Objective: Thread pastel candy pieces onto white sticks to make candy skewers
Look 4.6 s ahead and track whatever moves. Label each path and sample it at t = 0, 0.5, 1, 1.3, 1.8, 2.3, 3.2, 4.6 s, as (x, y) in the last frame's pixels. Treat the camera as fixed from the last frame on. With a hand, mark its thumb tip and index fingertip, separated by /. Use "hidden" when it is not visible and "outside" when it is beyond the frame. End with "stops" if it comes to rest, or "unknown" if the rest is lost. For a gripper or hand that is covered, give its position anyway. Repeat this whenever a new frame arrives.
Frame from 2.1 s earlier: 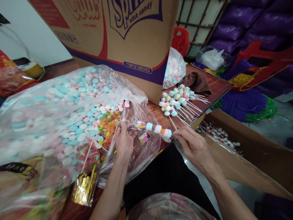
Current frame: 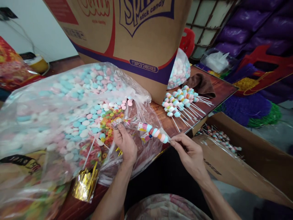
pastel candy skewer: (158, 134) (161, 130) (157, 133) (161, 130) (156, 137) (154, 134) (151, 136) (146, 141)
clear printed candy wrapper: (134, 126) (137, 123) (138, 125) (138, 124) (139, 127) (140, 125) (139, 123) (138, 131)
left hand: (120, 123)/(123, 123) (126, 121)/(130, 124) (130, 121)/(133, 121) (128, 123)/(132, 120) (130, 120)/(134, 119) (135, 120)/(141, 122) (144, 122)/(147, 129) (132, 116)/(137, 123)
right hand: (172, 140)/(171, 145) (172, 137)/(171, 141) (172, 140)/(168, 140) (175, 139)/(171, 141) (172, 147)/(166, 146) (167, 145)/(163, 146) (161, 145)/(159, 150) (156, 154)/(154, 154)

